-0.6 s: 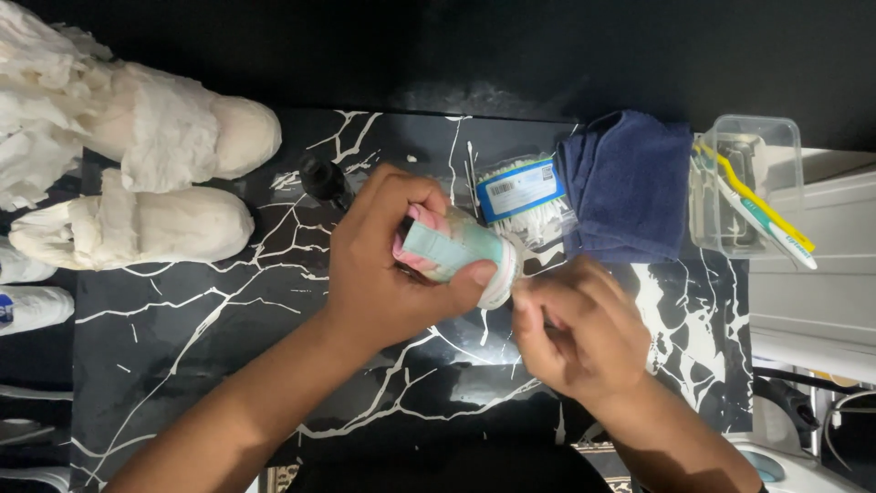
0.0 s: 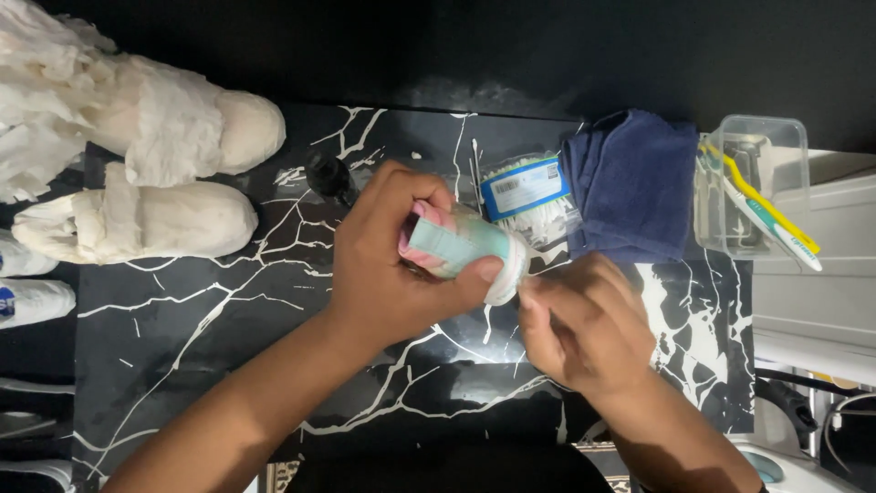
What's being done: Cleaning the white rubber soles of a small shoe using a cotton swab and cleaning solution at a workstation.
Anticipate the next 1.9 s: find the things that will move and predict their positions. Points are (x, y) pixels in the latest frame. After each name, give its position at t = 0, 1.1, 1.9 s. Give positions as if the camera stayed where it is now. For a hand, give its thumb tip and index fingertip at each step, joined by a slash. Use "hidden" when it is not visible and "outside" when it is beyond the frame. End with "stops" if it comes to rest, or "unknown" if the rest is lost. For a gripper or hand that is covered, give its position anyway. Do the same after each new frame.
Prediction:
right hand: (527, 289)/(532, 281) (524, 288)/(530, 277) (539, 274)/(545, 263)

